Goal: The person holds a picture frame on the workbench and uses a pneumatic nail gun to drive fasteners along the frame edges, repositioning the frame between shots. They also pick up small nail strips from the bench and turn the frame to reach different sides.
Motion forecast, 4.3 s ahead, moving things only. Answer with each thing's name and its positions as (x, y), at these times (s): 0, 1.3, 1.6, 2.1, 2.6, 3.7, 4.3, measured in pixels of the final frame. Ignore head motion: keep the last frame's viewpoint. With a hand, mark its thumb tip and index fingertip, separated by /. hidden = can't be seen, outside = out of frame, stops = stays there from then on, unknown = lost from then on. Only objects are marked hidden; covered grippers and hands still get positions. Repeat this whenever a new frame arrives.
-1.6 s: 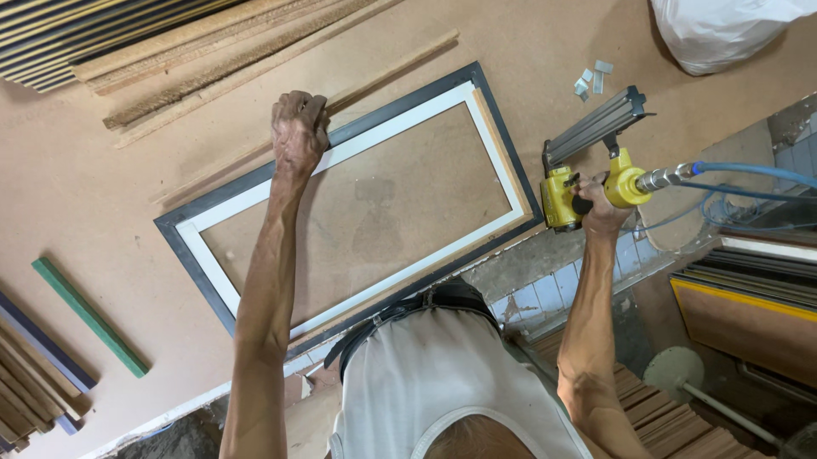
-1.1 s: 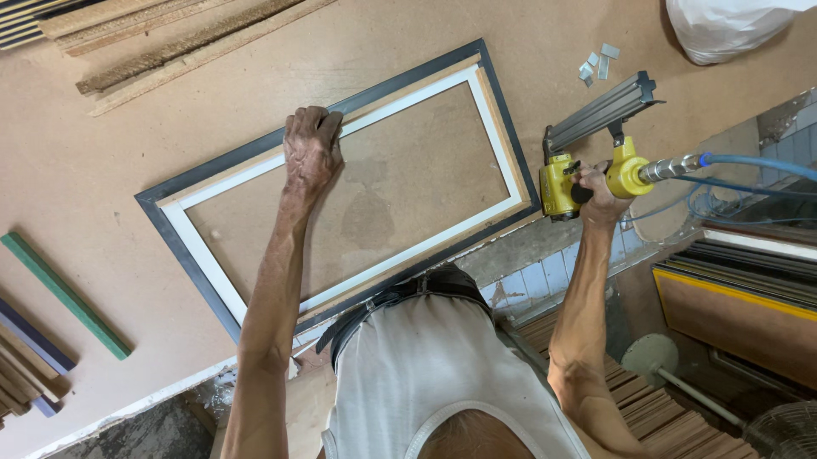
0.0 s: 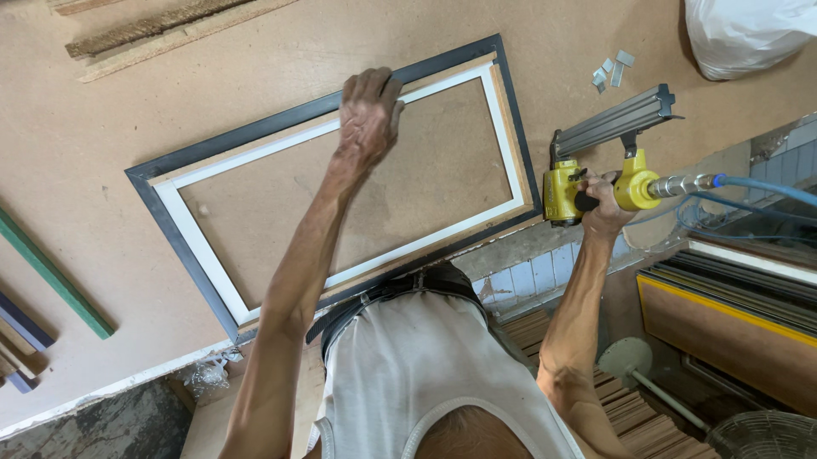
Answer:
yellow pneumatic nail gun: (600, 166) (548, 135) (508, 116) (510, 118) (443, 138) (364, 165) (331, 179)
left hand: (401, 98)/(397, 81) (419, 89)/(418, 81) (424, 87)/(421, 80) (421, 85)/(421, 78) (356, 111)/(352, 101) (241, 142)/(244, 132) (257, 144)/(257, 126)
right hand: (601, 183)/(611, 173) (543, 157)/(555, 149) (508, 134)/(513, 132) (512, 138)/(520, 134) (447, 162)/(451, 157) (370, 190)/(374, 177) (339, 198)/(341, 184)

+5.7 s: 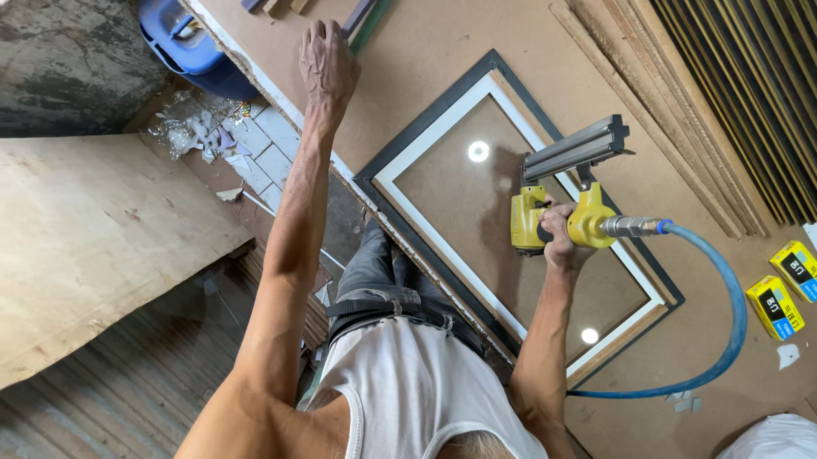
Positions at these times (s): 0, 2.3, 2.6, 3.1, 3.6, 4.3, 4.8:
yellow pneumatic nail gun: (562, 201) (562, 201) (562, 204) (563, 202) (535, 130) (528, 123) (473, 172)
short wooden strip: hidden hidden (437, 126) (438, 122) (440, 125) (445, 129) (413, 156)
purple strip: (357, 15) (383, 85) stops
right hand: (554, 215)/(561, 212) (555, 221)/(562, 215) (554, 221)/(563, 214) (557, 221)/(565, 216) (544, 158)/(554, 158) (540, 153)/(550, 151) (490, 205)/(497, 203)

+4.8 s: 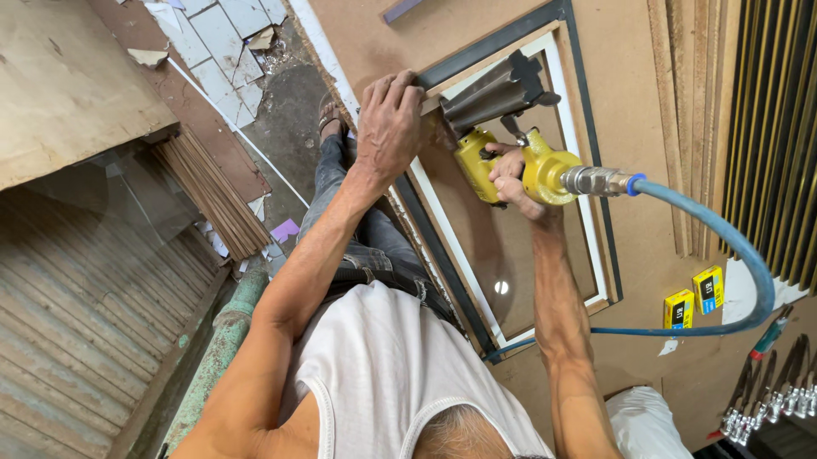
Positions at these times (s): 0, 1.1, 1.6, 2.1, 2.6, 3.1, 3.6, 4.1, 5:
yellow pneumatic nail gun: (508, 143) (531, 235) (528, 411) (552, 382) stops
black and white picture frame: (504, 185) (509, 185) (479, 190) (535, 205) outside hidden hidden hidden hidden
short wooden strip: (440, 99) (486, 66) (486, 66) hidden hidden hidden hidden hidden hidden
left hand: (426, 113)/(422, 87) (403, 99)/(403, 92) (371, 69)/(378, 38) (473, 61)/(469, 50) outside unknown
right hand: (504, 178)/(512, 179) (514, 259)/(527, 258) (529, 428)/(522, 425) (437, 313)/(439, 307) outside unknown

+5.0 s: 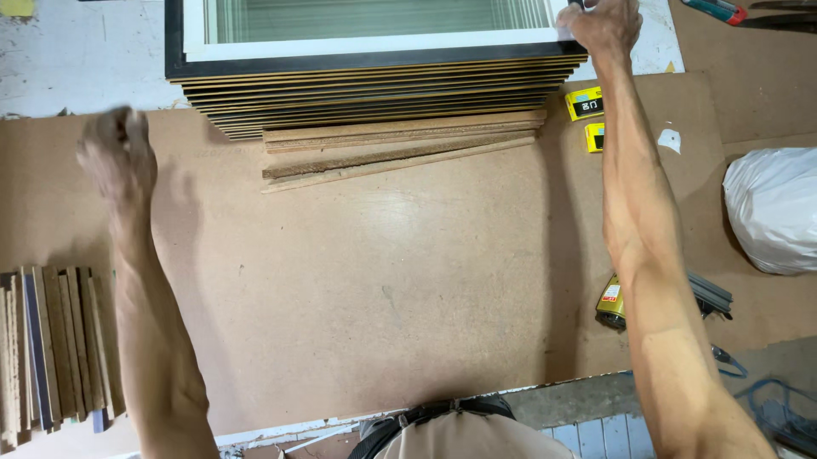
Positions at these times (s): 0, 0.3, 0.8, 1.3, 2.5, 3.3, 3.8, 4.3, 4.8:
yellow pneumatic nail gun: (677, 303) (677, 303) (677, 303) (677, 303) (640, 303) (641, 304) (632, 297) (556, 267) (558, 268)
black and white picture frame: (380, 19) (385, 114) (393, 264) (400, 300) stops
long thin wooden strip: (398, 166) (398, 166) (398, 166) (398, 166) (398, 219) (401, 240) (398, 244) (388, 249) (387, 250)

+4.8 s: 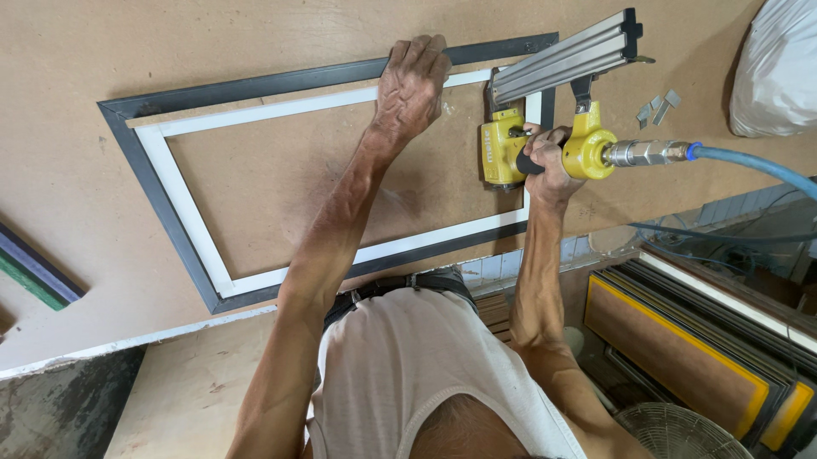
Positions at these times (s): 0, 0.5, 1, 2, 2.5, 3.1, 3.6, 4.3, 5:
yellow pneumatic nail gun: (545, 128) (471, 139) (509, 234) (660, 210) (648, 211) (639, 214) stops
long thin wooden strip: (325, 92) (338, 86) (349, 56) stops
small silver nail strip: hidden hidden hidden (616, 106) (616, 96) (620, 169) (611, 166) hidden hidden
small silver nail strip: hidden hidden hidden hidden hidden hidden hidden (616, 84) (607, 122)
left hand: (441, 71)/(442, 60) (374, 86)/(367, 60) (461, 202)/(465, 207) (616, 116)/(610, 109) (621, 98)/(607, 101) (618, 170)/(615, 167) (610, 167)/(607, 166) (627, 76)/(630, 72) (616, 124)/(614, 124)
right hand: (543, 148)/(552, 141) (471, 163)/(480, 159) (478, 239)/(495, 243) (622, 218)/(633, 220) (613, 225)/(615, 224) (600, 231)/(608, 230) stops

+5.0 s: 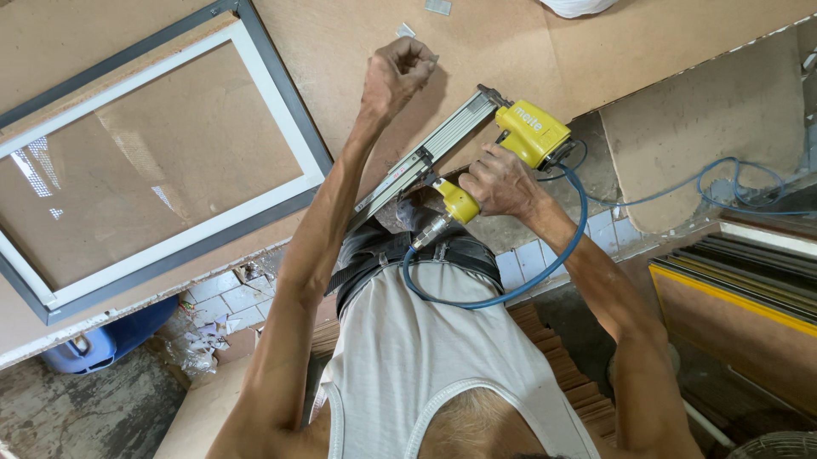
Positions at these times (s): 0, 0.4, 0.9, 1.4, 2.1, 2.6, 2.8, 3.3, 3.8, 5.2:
small silver nail strip: (419, 60) (444, 101) (461, 118) (459, 113) hidden hidden hidden hidden hidden hidden
small silver nail strip: hidden hidden hidden hidden (404, 37) (403, 27) (416, 70) (445, 131) (447, 129) hidden
left hand: (430, 58)/(430, 59) (447, 90)/(452, 91) (461, 131)/(457, 121) (458, 133)/(464, 114) (401, 27)/(403, 24) (400, 15)/(395, 20) (422, 55)/(419, 66) (446, 131)/(444, 127) (449, 148)/(449, 132) (319, 168)/(353, 173)

